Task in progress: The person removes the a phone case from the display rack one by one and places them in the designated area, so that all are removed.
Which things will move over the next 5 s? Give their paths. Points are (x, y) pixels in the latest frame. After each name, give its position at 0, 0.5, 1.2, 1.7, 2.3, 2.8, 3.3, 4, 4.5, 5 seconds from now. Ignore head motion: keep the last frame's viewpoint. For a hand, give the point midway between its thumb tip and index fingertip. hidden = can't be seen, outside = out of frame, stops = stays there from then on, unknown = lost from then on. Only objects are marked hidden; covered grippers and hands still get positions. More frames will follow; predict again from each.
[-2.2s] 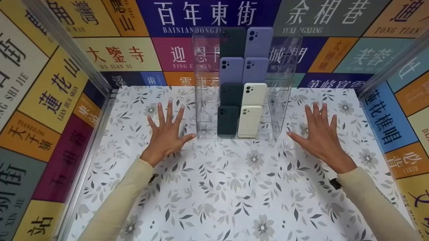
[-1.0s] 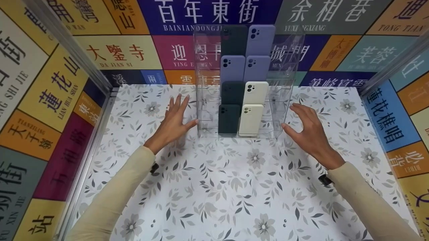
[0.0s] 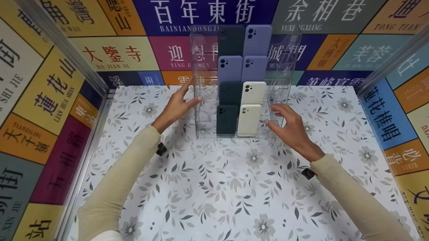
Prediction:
white phone case: (249, 120) (249, 120) (249, 120) (249, 121) (247, 122) (235, 132) (222, 141) (204, 151) (197, 158) (194, 160)
left hand: (202, 83) (201, 75) stops
right hand: (271, 111) (265, 109) (262, 106) (263, 108) (262, 109) (249, 118) (234, 125) (216, 133) (208, 139) (205, 140)

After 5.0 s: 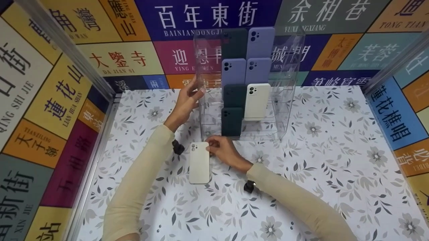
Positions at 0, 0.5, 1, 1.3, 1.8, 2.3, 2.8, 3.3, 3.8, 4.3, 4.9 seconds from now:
right hand: (210, 142) (208, 141) (215, 139) (224, 137) (241, 127) (250, 118) (250, 111) (245, 109) (244, 110) (247, 107) (251, 110)

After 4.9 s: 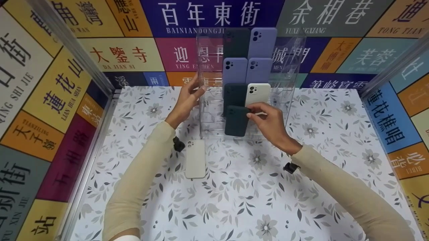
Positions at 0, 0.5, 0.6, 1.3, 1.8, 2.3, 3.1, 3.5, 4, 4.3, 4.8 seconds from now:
dark green phone case: (237, 121) (241, 119) (242, 119) (238, 135) (233, 146) (228, 152) (221, 156) (217, 158) stops
right hand: (251, 109) (257, 107) (258, 107) (252, 121) (245, 129) (240, 133) (233, 137) (229, 137) (225, 138) (227, 138) (236, 137)

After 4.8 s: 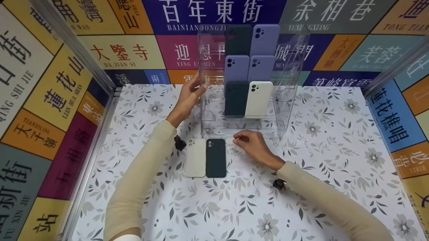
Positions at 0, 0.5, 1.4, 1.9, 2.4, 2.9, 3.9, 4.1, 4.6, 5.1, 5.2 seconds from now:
white phone case: (258, 100) (258, 100) (258, 100) (258, 100) (258, 100) (258, 99) (260, 100) (262, 96) (261, 104) (256, 123) (256, 125)
right hand: (238, 136) (247, 131) (261, 122) (272, 105) (279, 86) (275, 83) (276, 86) (279, 82) (278, 90) (271, 108) (271, 110)

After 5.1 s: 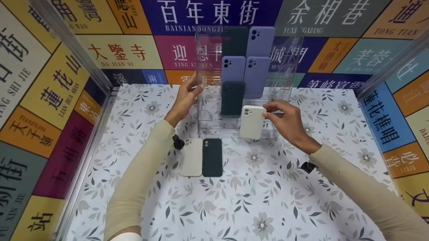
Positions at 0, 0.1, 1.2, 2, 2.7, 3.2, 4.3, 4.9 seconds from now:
white phone case: (252, 123) (252, 125) (243, 147) (239, 153) (232, 156) stops
right hand: (267, 108) (266, 110) (256, 129) (250, 133) (243, 136) (243, 138) (246, 130) (253, 119)

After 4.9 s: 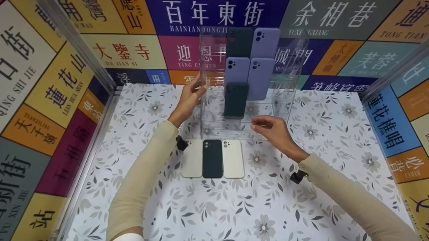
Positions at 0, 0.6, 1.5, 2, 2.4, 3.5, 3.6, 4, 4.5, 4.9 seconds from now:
dark green phone case: (235, 100) (235, 100) (235, 100) (235, 100) (235, 101) (251, 101) (253, 102) (258, 110) (264, 121) (265, 131)
right hand: (256, 120) (261, 105) (254, 91) (250, 87) (250, 87) (270, 86) (272, 87) (277, 95) (281, 106) (283, 116)

